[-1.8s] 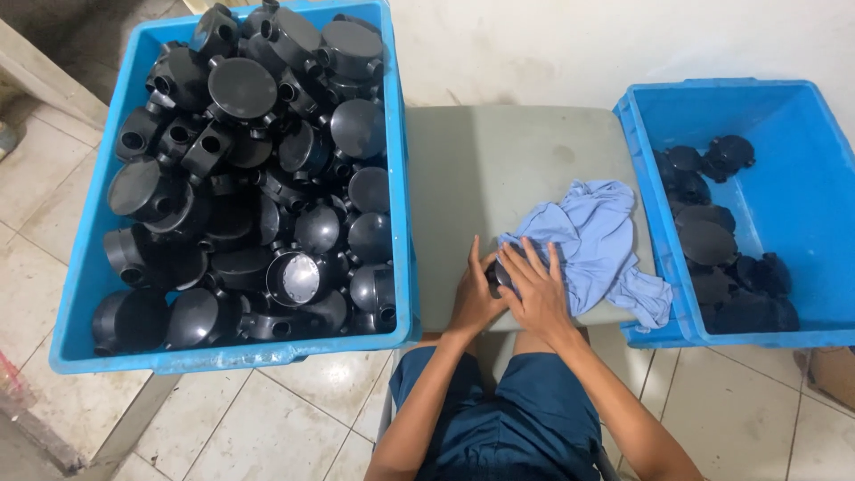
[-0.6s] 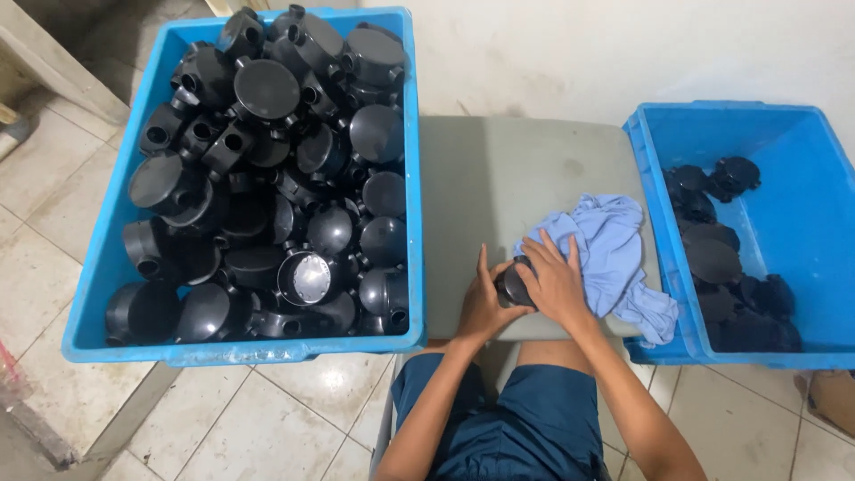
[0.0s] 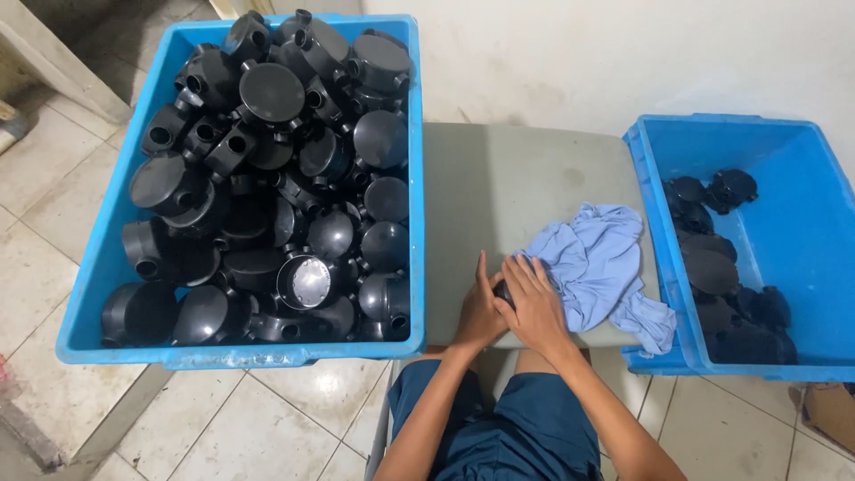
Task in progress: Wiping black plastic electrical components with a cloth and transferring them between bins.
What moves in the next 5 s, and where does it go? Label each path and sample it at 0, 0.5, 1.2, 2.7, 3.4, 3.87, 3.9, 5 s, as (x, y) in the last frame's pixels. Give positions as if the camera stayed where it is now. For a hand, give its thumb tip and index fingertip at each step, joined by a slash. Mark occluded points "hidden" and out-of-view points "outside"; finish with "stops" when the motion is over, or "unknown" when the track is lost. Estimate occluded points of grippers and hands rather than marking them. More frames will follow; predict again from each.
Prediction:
black round plastic junction box: (509, 290) (513, 294) (513, 294) (528, 287) (520, 293) stops
left hand: (525, 313)/(482, 253) (530, 316)/(487, 253) (526, 314)/(486, 254) (533, 304)/(511, 268) (529, 302)/(521, 275) (528, 303)/(526, 274) (529, 303)/(526, 274) (532, 309)/(506, 249)
right hand: (490, 298)/(501, 266) (504, 290)/(516, 260) (495, 305)/(505, 272) (639, 280)/(645, 272) (536, 292)/(533, 274) (539, 304)/(533, 284) (541, 307)/(533, 286) (538, 297)/(521, 272)

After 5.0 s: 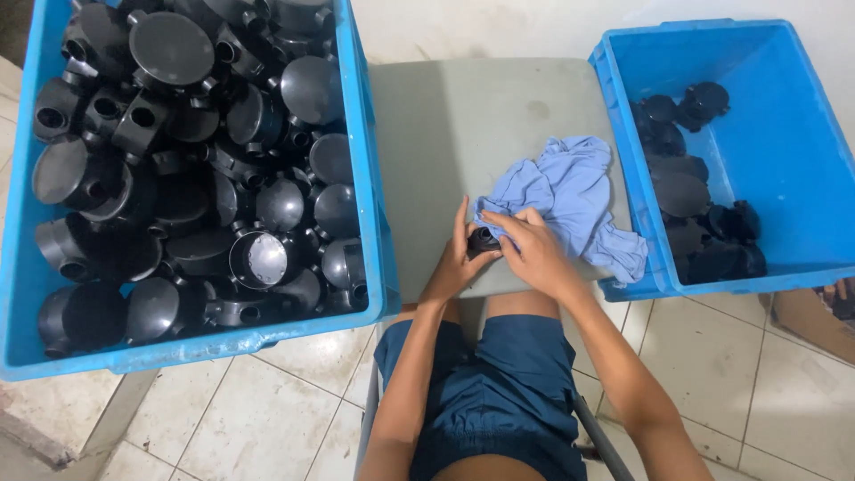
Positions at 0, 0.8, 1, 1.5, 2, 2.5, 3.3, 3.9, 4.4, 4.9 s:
left hand: (501, 254)/(468, 194) (499, 247)/(492, 218) (497, 245)/(488, 217) (498, 244)/(491, 216) (499, 247)/(492, 217) (499, 247)/(492, 218) (499, 246)/(493, 211) (496, 246)/(487, 202) (496, 249)/(485, 204) (502, 254)/(470, 209)
right hand: (506, 240)/(485, 216) (514, 233)/(499, 215) (510, 231)/(493, 205) (515, 245)/(501, 211) (521, 231)/(517, 212) (513, 215)/(521, 232) (524, 215)/(527, 241) (487, 223)/(484, 217) (497, 221)/(491, 220) (520, 221)/(516, 220)

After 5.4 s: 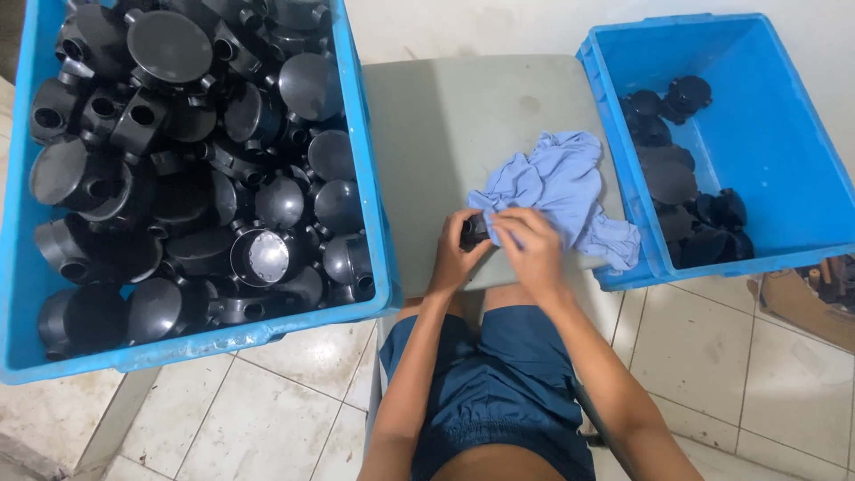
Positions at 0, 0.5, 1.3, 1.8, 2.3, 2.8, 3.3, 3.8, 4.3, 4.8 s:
light blue cloth: (556, 195) (555, 195) (556, 195) (557, 196) (555, 197) (554, 201) (549, 212) stops
right hand: (495, 225)/(492, 222) (494, 233)/(501, 204) (523, 234)/(511, 201) (526, 232)/(511, 200) (521, 245)/(506, 212) (530, 248)/(520, 220) (492, 251)/(477, 229) (510, 242)/(491, 217) (512, 233)/(505, 200) (511, 239)/(492, 212)

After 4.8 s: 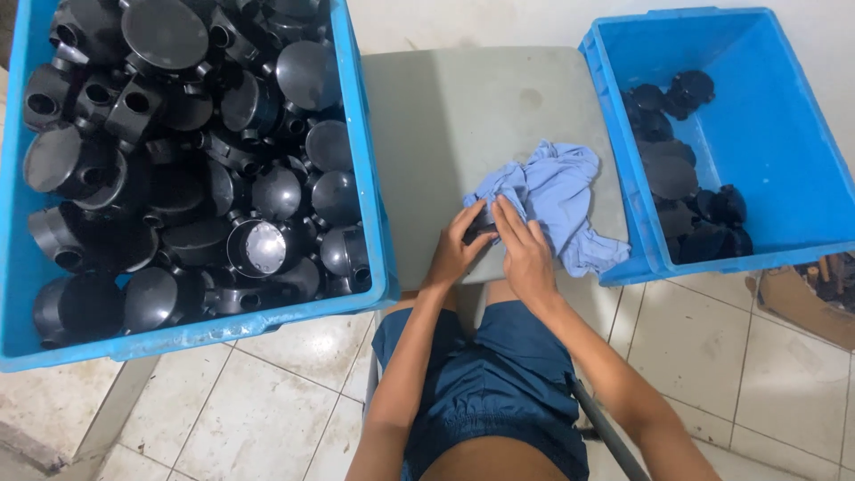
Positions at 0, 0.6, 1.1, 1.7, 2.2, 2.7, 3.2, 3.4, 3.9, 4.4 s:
black round plastic junction box: (481, 227) (483, 222) (481, 226) (490, 224) (493, 228) (503, 236) (486, 230) (486, 231) (499, 243) (492, 228)
light blue cloth: (549, 204) (550, 203) (548, 204) (552, 202) (551, 200) (551, 202) (548, 194) (552, 176) (548, 146) (543, 168)
left hand: (494, 234)/(487, 202) (500, 234)/(490, 205) (498, 235)/(489, 207) (500, 238)/(495, 209) (502, 239)/(498, 211) (508, 254)/(504, 224) (498, 252)/(481, 213) (497, 257)/(483, 215) (508, 269)/(501, 222) (502, 256)/(476, 205)
right hand: (509, 232)/(491, 204) (509, 226)/(497, 195) (508, 237)/(489, 204) (525, 233)/(513, 197) (523, 235)/(519, 198) (537, 235)/(522, 203) (527, 213)/(515, 184) (523, 179)/(512, 156) (532, 136)/(516, 118) (519, 225)/(511, 213)

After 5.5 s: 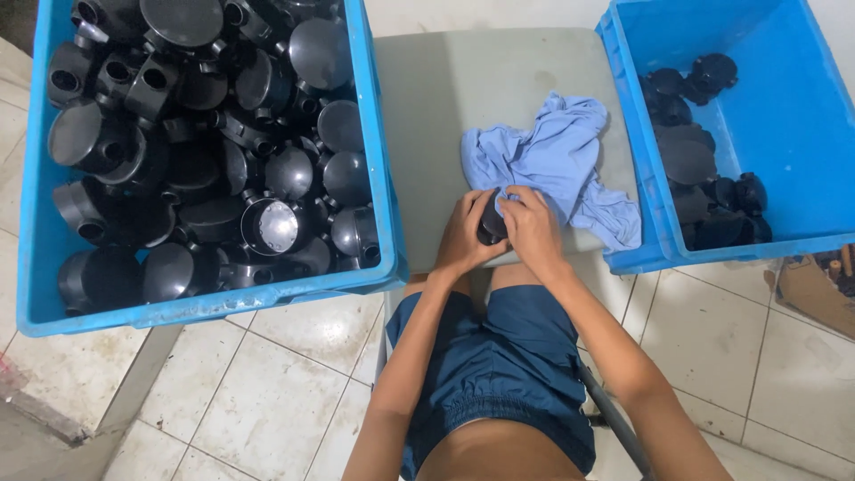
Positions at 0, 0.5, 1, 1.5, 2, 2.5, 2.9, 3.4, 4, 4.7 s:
left hand: (509, 244)/(495, 191) (508, 234)/(474, 178) (511, 239)/(469, 176) (507, 241)/(477, 178) (509, 239)/(475, 178) stops
right hand: (505, 207)/(499, 204) (496, 215)/(493, 213) (488, 229)/(485, 233) (502, 192)/(495, 190) (522, 217)/(516, 216) (487, 233)/(480, 232) (514, 194)/(508, 192) (514, 229)/(510, 228) (491, 229)/(485, 233) (488, 225)/(481, 226)

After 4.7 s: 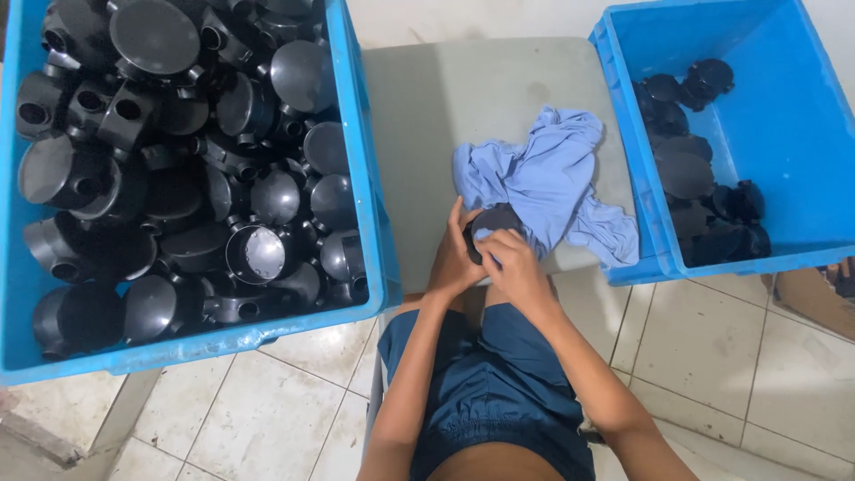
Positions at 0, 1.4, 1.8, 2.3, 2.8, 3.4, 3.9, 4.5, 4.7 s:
black round plastic junction box: (492, 231) (491, 232) (493, 234) (496, 234) (494, 233) (478, 231) (475, 242) (481, 243) (484, 245)
left hand: (503, 263)/(461, 200) (502, 261)/(461, 198) (505, 262)/(470, 198) (501, 261)/(466, 196) (503, 262)/(464, 199) (494, 251)/(458, 195) (489, 252)/(480, 206) (496, 266)/(490, 211) (498, 270)/(491, 207)
right hand: (482, 247)/(475, 249) (482, 244)/(473, 246) (511, 222)/(505, 220) (512, 253)/(505, 252) (481, 249)/(473, 251) (497, 227)/(490, 218) (497, 231)/(492, 222) (503, 230)/(495, 225) (506, 226)/(494, 225)

